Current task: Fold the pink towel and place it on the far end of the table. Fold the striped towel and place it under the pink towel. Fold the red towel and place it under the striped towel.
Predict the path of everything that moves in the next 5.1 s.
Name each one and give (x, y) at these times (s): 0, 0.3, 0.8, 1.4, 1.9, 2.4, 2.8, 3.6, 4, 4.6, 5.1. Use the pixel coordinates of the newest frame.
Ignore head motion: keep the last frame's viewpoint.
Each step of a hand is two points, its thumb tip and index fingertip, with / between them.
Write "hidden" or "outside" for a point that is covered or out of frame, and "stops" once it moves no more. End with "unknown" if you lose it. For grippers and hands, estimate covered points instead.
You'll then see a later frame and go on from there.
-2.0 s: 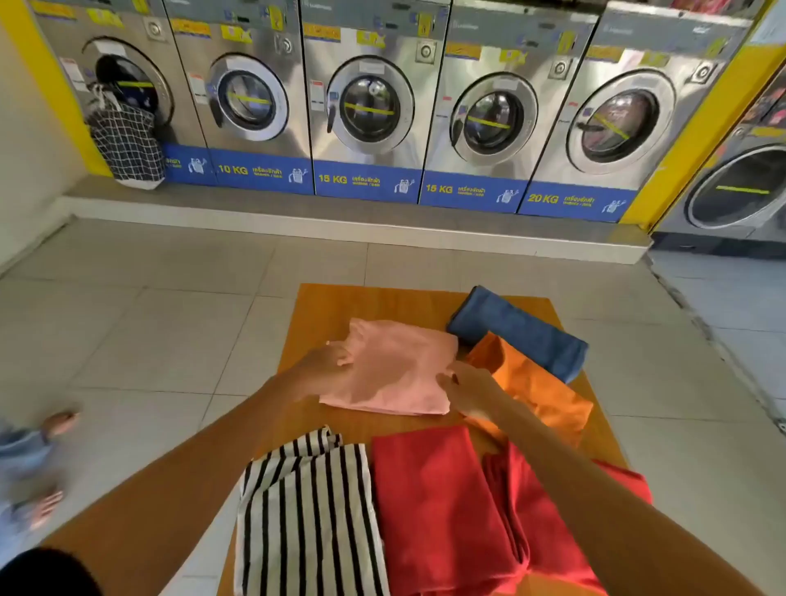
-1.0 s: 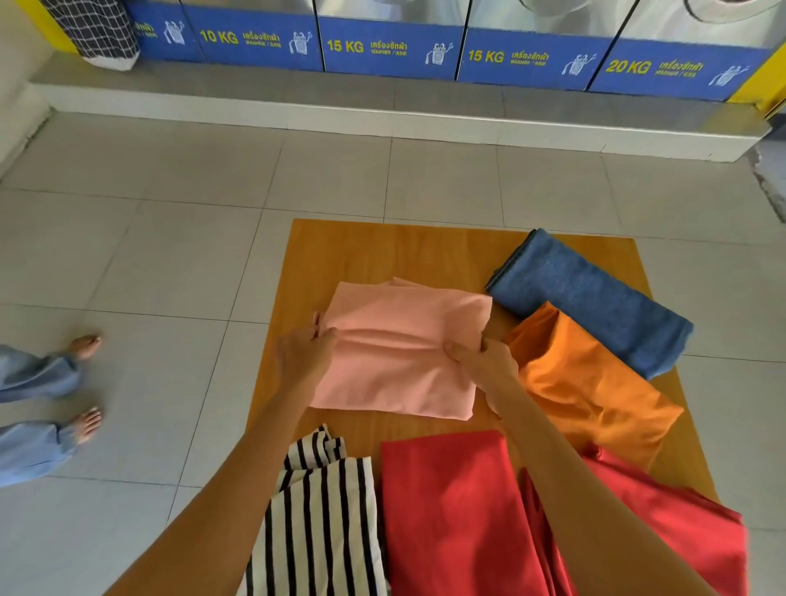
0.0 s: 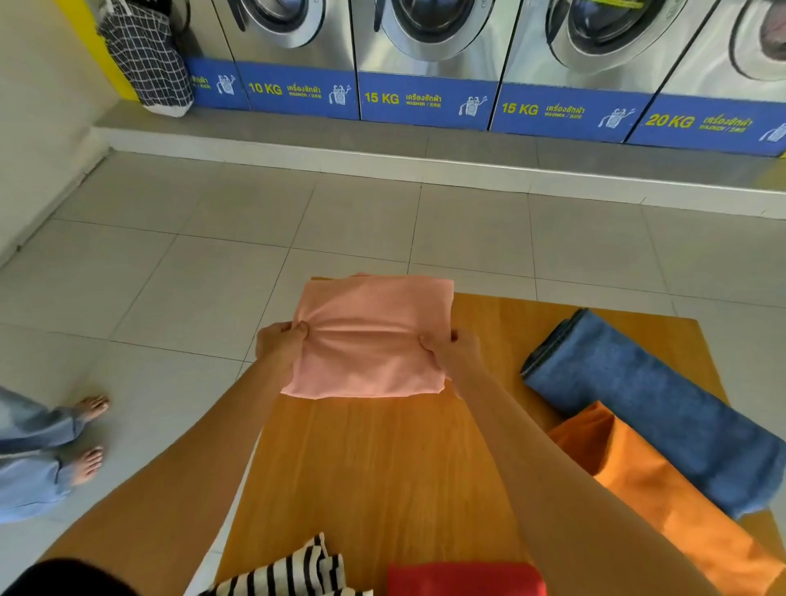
black and white striped towel: (289, 575) (289, 575) (289, 575) outside outside outside outside (351, 448) (342, 460) stops
red folded towel: (464, 581) (464, 581) (464, 581) (464, 581) (464, 581) (464, 581) (464, 581) (464, 581) (464, 581) outside outside
left hand: (304, 324)/(298, 323) (305, 320)/(297, 315) (223, 510)/(227, 496) outside/(241, 562) outside outside outside (283, 433)/(281, 428) (363, 555)/(376, 529) outside outside/(221, 595)
right hand: (423, 337)/(432, 337) (427, 332)/(436, 340) (428, 513)/(429, 506) outside outside outside outside (401, 455)/(422, 443) outside outside outside

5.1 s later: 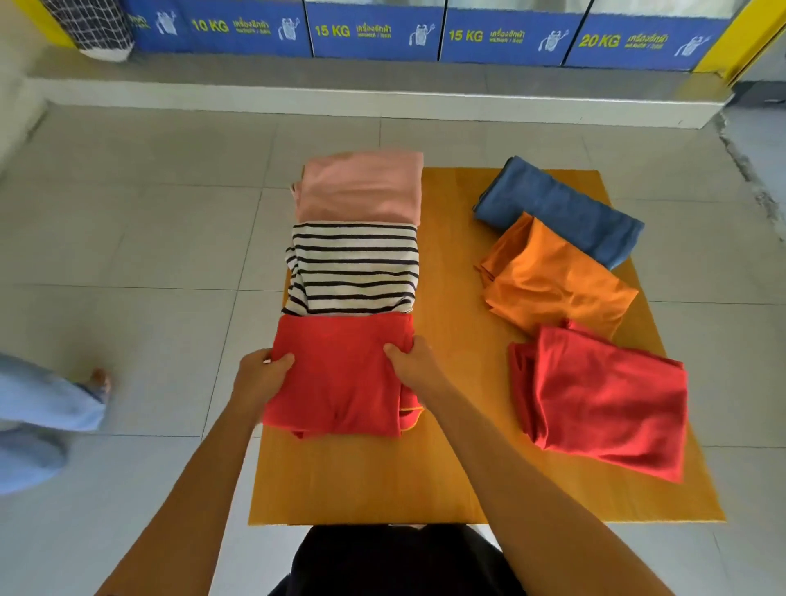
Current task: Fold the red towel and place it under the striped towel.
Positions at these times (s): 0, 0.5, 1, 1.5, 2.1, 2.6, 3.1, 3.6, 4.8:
red folded towel: (604, 401) (604, 401) (604, 401) (597, 403) (590, 439) (404, 506) (345, 509) (337, 513) (323, 539)
left hand: (292, 356)/(283, 354) (293, 352)/(274, 342) (470, 381)/(471, 367) (566, 390)/(535, 381) (589, 425)/(543, 418) (346, 482)/(332, 475) (284, 463)/(269, 467) (281, 459)/(263, 462) (270, 453)/(255, 450)
right hand: (386, 344)/(401, 343) (395, 343)/(409, 347) (525, 378)/(523, 371) (688, 419)/(701, 421) (622, 429)/(617, 425) (445, 438)/(438, 426) (394, 451)/(415, 420) (393, 441)/(411, 430) (399, 432)/(413, 426)

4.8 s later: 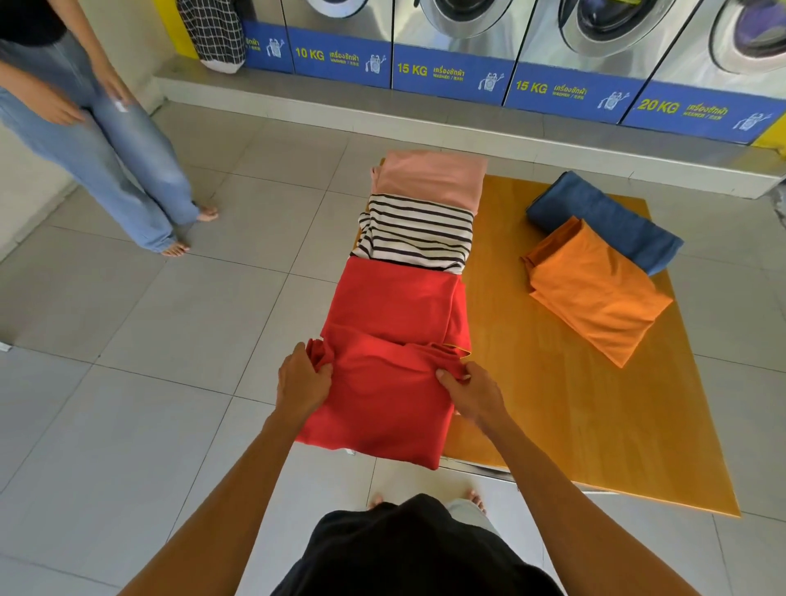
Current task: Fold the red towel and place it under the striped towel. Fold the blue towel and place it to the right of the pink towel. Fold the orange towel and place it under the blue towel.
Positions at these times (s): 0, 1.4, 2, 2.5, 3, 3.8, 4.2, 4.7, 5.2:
blue folded towel: (607, 220) (615, 211) (574, 199) (542, 187) stops
orange folded towel: (596, 290) (596, 290) (596, 290) (596, 290) (597, 290) (567, 305) (566, 305) (559, 279) (539, 250)
left hand: (330, 362)/(316, 359) (559, 215)/(551, 201) (535, 184)/(517, 188) (509, 184)/(486, 188) (574, 235)/(556, 240) (526, 261)/(517, 268) (538, 265)/(514, 268) (514, 251)/(507, 264) (491, 229)/(482, 231)
right hand: (438, 370)/(450, 373) (673, 235)/(671, 253) (630, 208)/(621, 218) (595, 193)/(585, 203) (638, 238)/(638, 241) (610, 287)/(619, 303) (612, 285)/(617, 304) (606, 250)/(606, 270) (579, 230)/(589, 246)

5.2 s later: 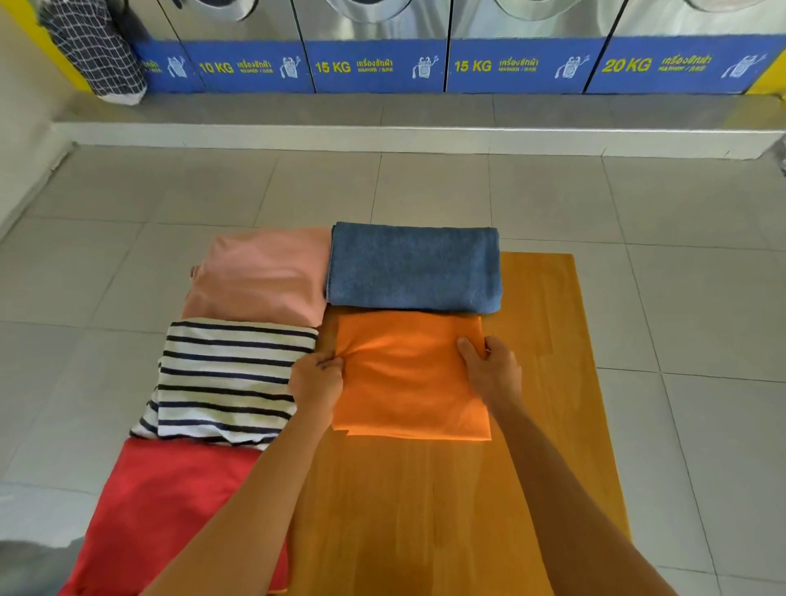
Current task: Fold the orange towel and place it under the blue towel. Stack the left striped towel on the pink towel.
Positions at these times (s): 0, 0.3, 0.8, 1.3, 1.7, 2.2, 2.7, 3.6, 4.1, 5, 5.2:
black and white striped towel: (231, 382) (231, 382) (231, 382) (231, 382) (231, 382) (231, 382) (220, 379) (200, 386) (145, 304) (221, 255) (223, 267)
left hand: (336, 355)/(332, 351) (336, 357)/(331, 354) (315, 399)/(311, 377) (181, 514)/(205, 504) (93, 560)/(102, 554) (96, 425)/(119, 413) (185, 363)/(170, 379) (171, 365)/(179, 354) (130, 275)/(155, 279) (205, 234)/(200, 233) (214, 255)/(209, 260)
right hand: (464, 337)/(478, 362) (461, 335)/(476, 360) (484, 372)/(498, 365) (327, 488)/(333, 474) (234, 557)/(222, 558) (250, 411)/(251, 413) (261, 362)/(311, 375) (253, 372)/(292, 370) (221, 282)/(250, 279) (295, 237)/(318, 244) (295, 246)/(320, 253)

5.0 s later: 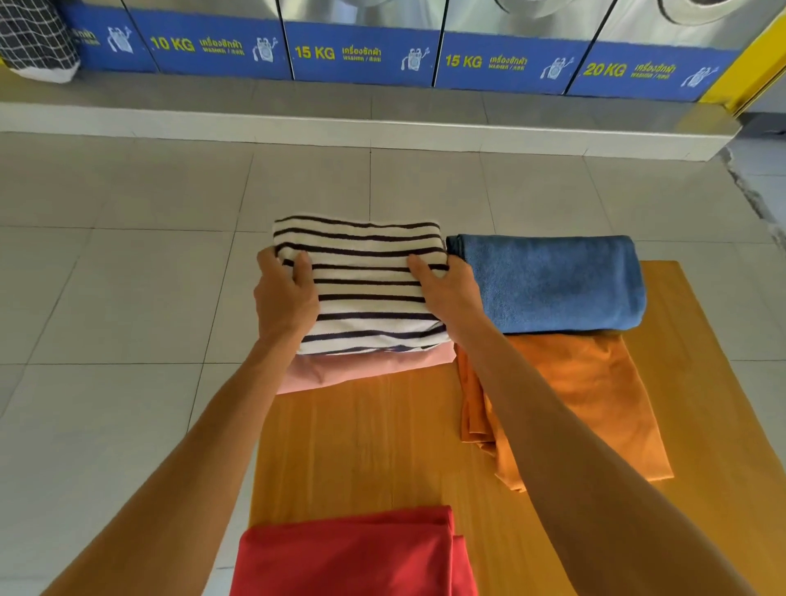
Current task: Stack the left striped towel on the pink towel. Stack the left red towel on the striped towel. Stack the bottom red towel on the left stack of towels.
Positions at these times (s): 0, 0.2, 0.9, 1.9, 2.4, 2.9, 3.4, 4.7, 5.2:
black and white striped towel: (364, 286) (364, 300) (360, 359) stops
red folded towel: (350, 557) (350, 557) (350, 557) (352, 468) (362, 275) (364, 283) (363, 287) (369, 353) (369, 353)
left hand: (300, 255)/(283, 253) (306, 280)/(289, 286) (260, 560)/(231, 536) (246, 435)/(264, 441) (278, 238)/(288, 270) (281, 264)/(285, 282) (278, 358)/(281, 345) outside outside
right hand: (414, 255)/(428, 260) (409, 265)/(426, 271) (461, 542)/(483, 528) (442, 403)/(447, 445) (429, 220)/(433, 251) (429, 235)/(434, 257) (469, 303)/(475, 291) outside outside/(418, 591)

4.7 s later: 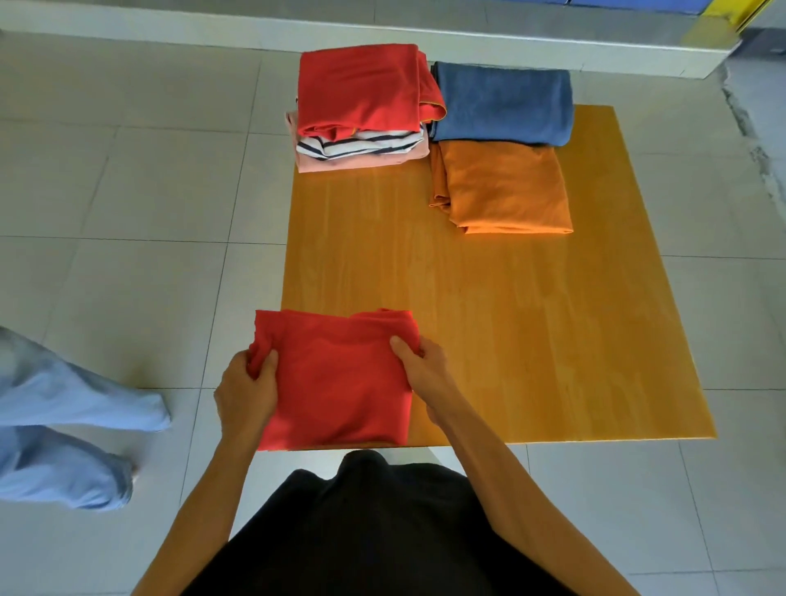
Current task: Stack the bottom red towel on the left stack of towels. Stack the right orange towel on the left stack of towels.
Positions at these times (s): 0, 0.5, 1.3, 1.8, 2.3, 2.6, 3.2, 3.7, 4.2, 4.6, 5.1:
red folded towel: (334, 379) (337, 301) outside (364, 35) (363, 27) stops
orange folded towel: (502, 186) (502, 186) (502, 186) (502, 186) (502, 186) (495, 183) (439, 235) (385, 262) (358, 38) (365, 65) (364, 52)
left hand: (272, 348)/(256, 348) (265, 281)/(268, 299) outside/(291, 25) (298, 51)/(300, 82) (290, 94)/(297, 92) (332, 160)/(338, 163) (412, 206)/(391, 221) (339, 211)/(324, 234) outside/(282, 13) (308, 32)/(310, 65) (293, 25)/(298, 70)
right hand: (393, 337)/(390, 344) (383, 276)/(396, 269) outside/(409, 4) (413, 54)/(415, 69) (484, 90)/(479, 105) (518, 163)/(562, 178) (477, 220)/(487, 243) (431, 254)/(433, 255) outside/(420, 21) (413, 47)/(414, 66) (427, 28)/(428, 55)

